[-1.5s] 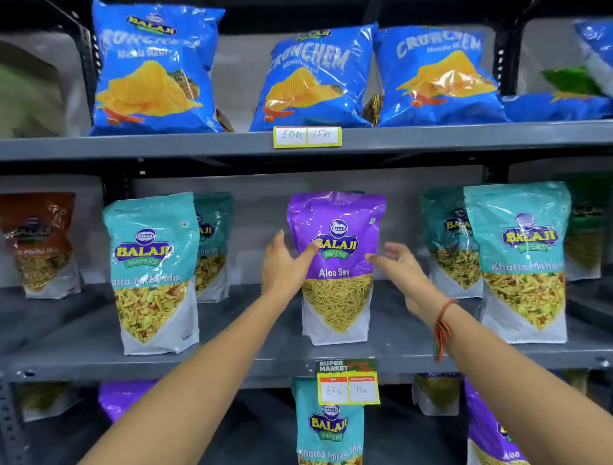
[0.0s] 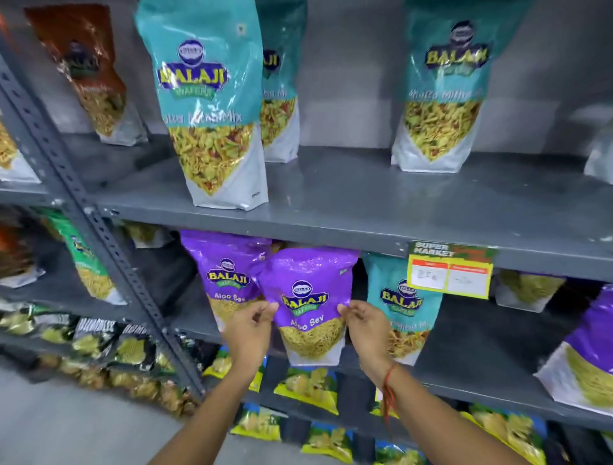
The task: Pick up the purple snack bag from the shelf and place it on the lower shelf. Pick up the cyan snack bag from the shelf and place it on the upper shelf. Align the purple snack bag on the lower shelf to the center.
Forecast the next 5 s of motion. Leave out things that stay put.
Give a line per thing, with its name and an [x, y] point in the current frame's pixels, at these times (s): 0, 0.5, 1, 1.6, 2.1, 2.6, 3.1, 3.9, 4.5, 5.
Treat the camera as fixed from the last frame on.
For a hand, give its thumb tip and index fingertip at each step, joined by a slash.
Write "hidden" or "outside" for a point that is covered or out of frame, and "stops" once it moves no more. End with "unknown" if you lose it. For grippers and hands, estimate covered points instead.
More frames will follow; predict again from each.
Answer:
purple Aloo Sev snack bag: [309, 306] [306, 296] [312, 300] [312, 300] [312, 300] [312, 300] [312, 300] [312, 300] [312, 300] [326, 296]
cyan Khatta Mitha snack bag: [402, 309] [402, 309] [398, 313] [407, 394] [462, 160] [428, 125] [425, 126] [470, 113] [472, 121] [472, 121]
left hand: [274, 301]/[274, 317] [277, 296]/[268, 292] [380, 299]/[366, 304] [375, 378]/[356, 403] [400, 134]/[391, 176] [394, 75]/[391, 96] [400, 216]/[378, 176] [420, 199]/[380, 158] [283, 355]/[274, 332] [311, 345]/[300, 333]
right hand: [337, 304]/[337, 313] [335, 305]/[331, 308] [439, 309]/[438, 309] [455, 385]/[453, 400] [573, 135]/[553, 151] [502, 92]/[487, 105] [436, 223]/[445, 185] [485, 193]/[547, 151] [329, 340]/[345, 308] [335, 350]/[343, 326]

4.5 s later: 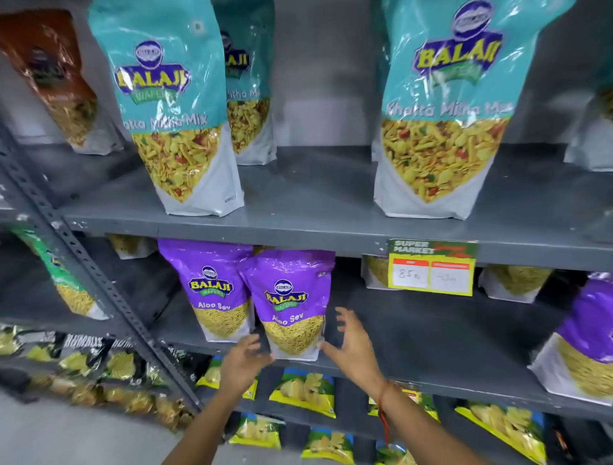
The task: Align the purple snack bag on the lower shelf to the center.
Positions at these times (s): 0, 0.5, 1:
purple Aloo Sev snack bag: [290, 305] [309, 300] [386, 308]
left hand: [271, 362]/[261, 340] [299, 350]/[289, 338] [368, 354]/[360, 339]
right hand: [317, 345]/[332, 311] [325, 354]/[332, 329] [398, 362]/[405, 333]

